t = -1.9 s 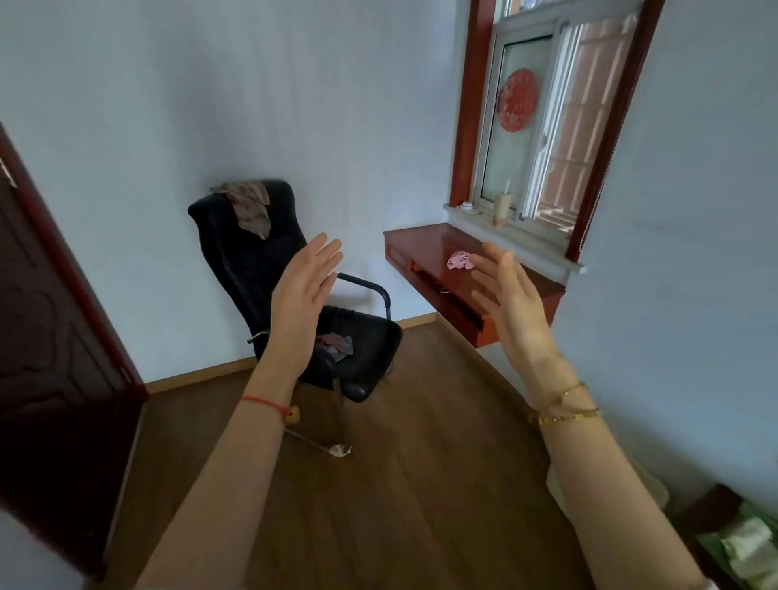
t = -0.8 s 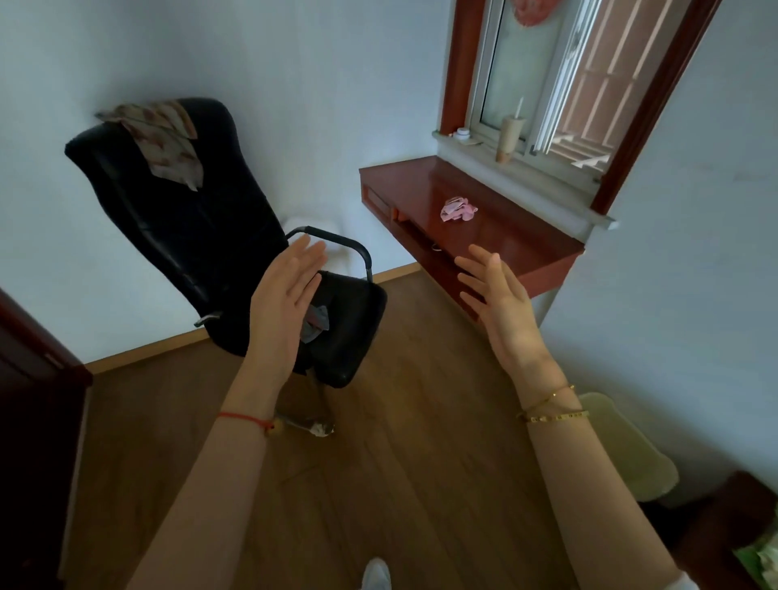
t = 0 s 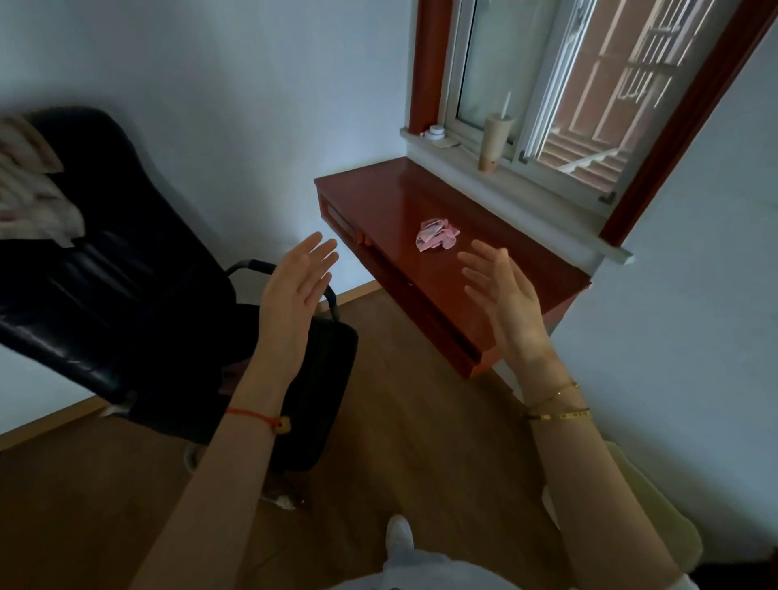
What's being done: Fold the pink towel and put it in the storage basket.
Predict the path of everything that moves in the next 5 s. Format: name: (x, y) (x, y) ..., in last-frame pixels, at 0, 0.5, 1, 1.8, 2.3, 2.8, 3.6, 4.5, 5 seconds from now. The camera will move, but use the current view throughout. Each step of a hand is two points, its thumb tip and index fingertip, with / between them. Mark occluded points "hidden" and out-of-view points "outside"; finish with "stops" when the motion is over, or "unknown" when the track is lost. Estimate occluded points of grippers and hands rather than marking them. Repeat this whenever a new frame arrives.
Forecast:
small pink towel: (436, 235) (436, 235) (436, 235) (437, 231) (441, 226) (453, 189) (464, 175) (461, 190) (458, 226)
left hand: (305, 252)/(323, 235) (358, 187)/(368, 182) (385, 146)/(393, 142) (428, 241)/(427, 235) (422, 227)/(419, 226) (425, 158)/(430, 155) (461, 157)/(460, 152) (442, 148)/(443, 148) (430, 217)/(433, 213)
right hand: (501, 247)/(473, 241) (498, 191)/(476, 190) (479, 160)/(465, 160) (453, 231)/(456, 232) (462, 224)/(464, 224) (489, 167)/(487, 164) (497, 125)/(492, 124) (507, 149)/(504, 151) (489, 222)/(489, 225)

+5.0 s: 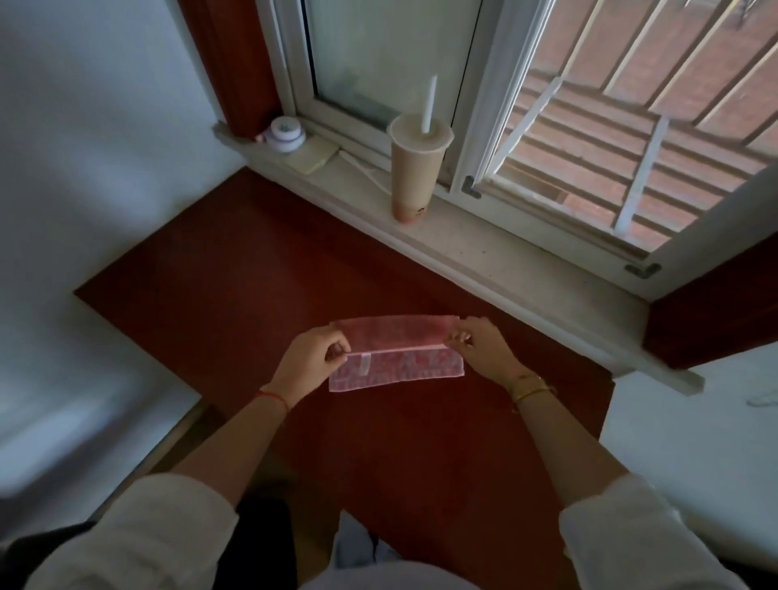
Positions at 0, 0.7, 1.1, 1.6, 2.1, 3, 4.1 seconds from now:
small pink towel: (396, 352) (389, 357) (392, 356) (382, 325) (402, 442) (399, 413) (464, 444)
left hand: (343, 361)/(347, 356) (340, 375)/(328, 378) (334, 369)/(328, 367) (341, 314)/(341, 301) (367, 368)/(372, 343) (374, 463)/(373, 459) (450, 437)/(454, 421)
right hand: (449, 342)/(449, 342) (374, 321)/(359, 318) (346, 318)/(350, 320) (417, 303)/(422, 295) (464, 376)/(470, 370) (440, 452)/(434, 442) (515, 451)/(520, 441)

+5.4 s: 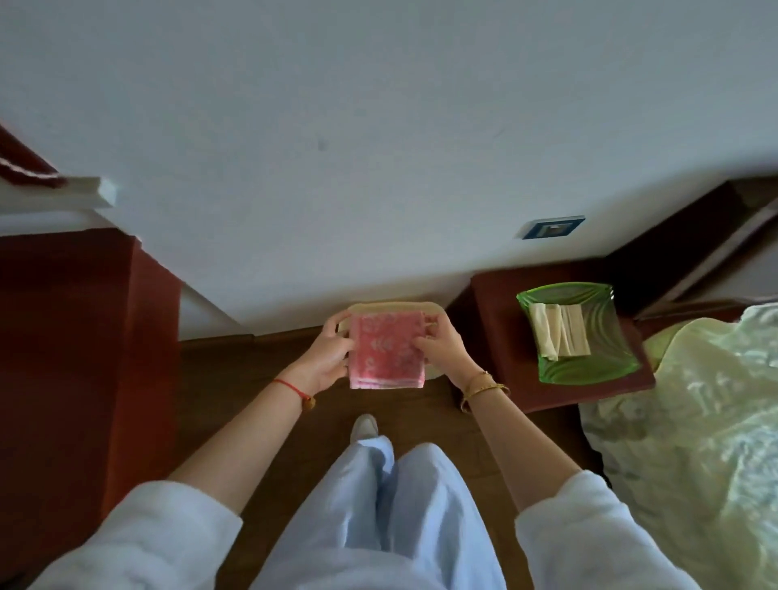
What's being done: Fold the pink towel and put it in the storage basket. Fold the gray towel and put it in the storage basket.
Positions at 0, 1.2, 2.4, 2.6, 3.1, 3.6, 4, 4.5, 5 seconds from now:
small pink towel: (388, 349) (372, 358) stops
left hand: (364, 345)/(356, 312) (359, 344)/(362, 345) (116, 528)/(131, 485) outside outside outside outside outside outside
right hand: (415, 342)/(421, 325) (377, 359)/(383, 358) (267, 392)/(257, 399) (128, 536)/(118, 548) outside outside outside outside outside

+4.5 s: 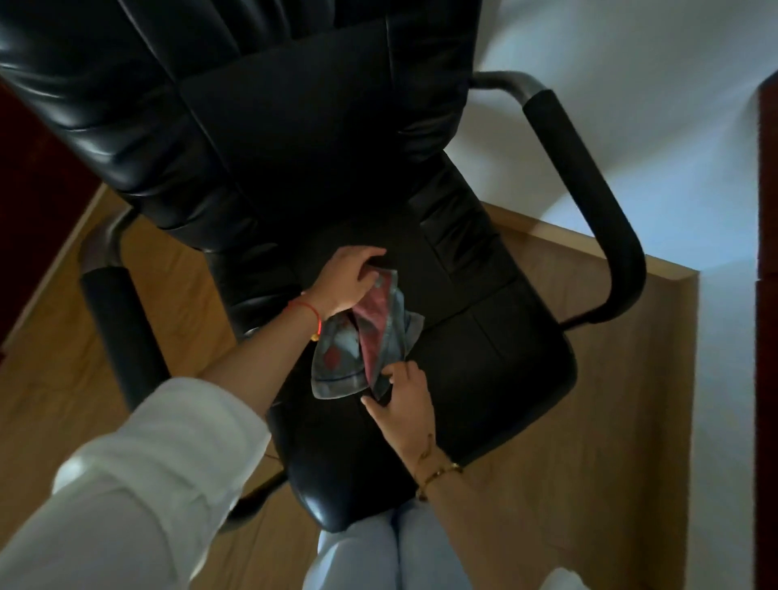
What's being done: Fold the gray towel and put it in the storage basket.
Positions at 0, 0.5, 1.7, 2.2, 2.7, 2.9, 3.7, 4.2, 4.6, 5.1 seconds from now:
gray and red polka-dot towel: (367, 335) (368, 332) hidden hidden hidden hidden outside outside outside outside
left hand: (373, 274)/(381, 252) (377, 290)/(370, 277) unknown
right hand: (364, 398)/(382, 378) (428, 358)/(432, 354) unknown

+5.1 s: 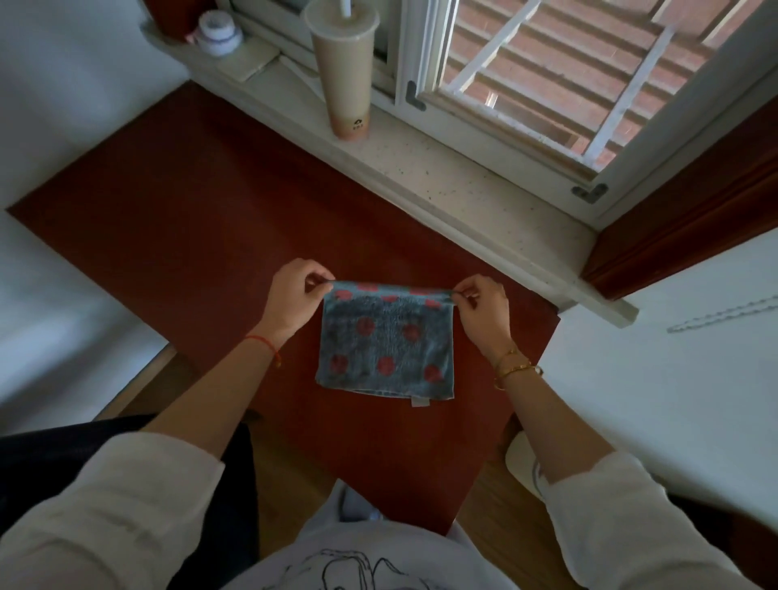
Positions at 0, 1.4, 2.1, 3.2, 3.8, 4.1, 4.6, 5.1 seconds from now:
gray and red polka-dot towel: (387, 341) (379, 368) (368, 347) (384, 413) (385, 416) (382, 423) (519, 453) outside
left hand: (329, 285)/(330, 281) (325, 380)/(319, 369) (345, 317)/(354, 302) (359, 407)/(369, 396) (370, 388)/(365, 355) (363, 406)/(362, 381) (510, 419)/(497, 388) (731, 562)/(715, 524)
right hand: (457, 296)/(455, 293) (340, 329)/(339, 320) (427, 315)/(413, 294) (425, 407)/(420, 395) (419, 386)/(423, 372) (414, 409)/(420, 391) (568, 441)/(564, 435) outside

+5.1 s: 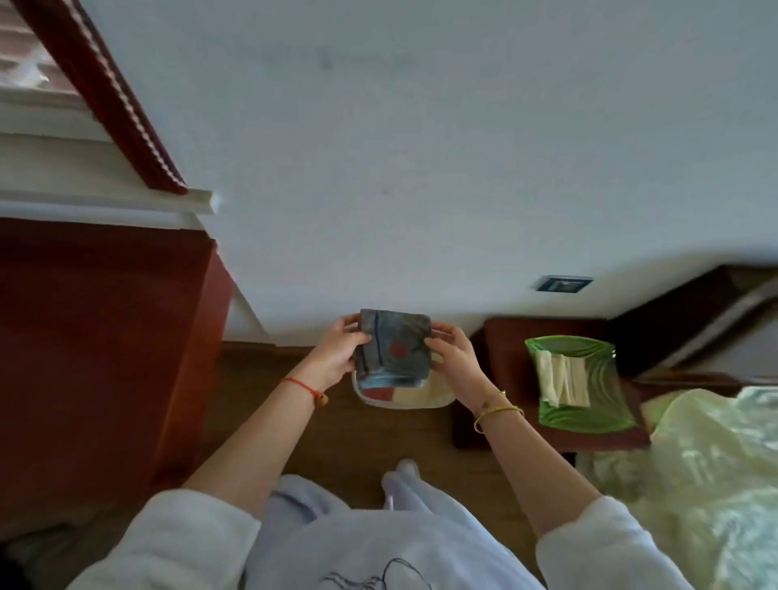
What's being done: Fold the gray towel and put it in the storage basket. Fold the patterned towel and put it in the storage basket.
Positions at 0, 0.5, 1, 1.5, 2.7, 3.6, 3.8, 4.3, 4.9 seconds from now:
gray and red polka-dot towel: (394, 348) (447, 353) (414, 378) (404, 387) (409, 391) (409, 391) hidden hidden hidden
left hand: (372, 338)/(368, 321) (426, 344)/(421, 332) (403, 373)/(406, 372) (397, 384)/(397, 387) (376, 303)/(362, 288) outside unknown
right hand: (426, 340)/(428, 328) (469, 347)/(472, 339) (426, 374)/(425, 371) (414, 382)/(411, 383) (449, 271)/(433, 275) outside outside unknown

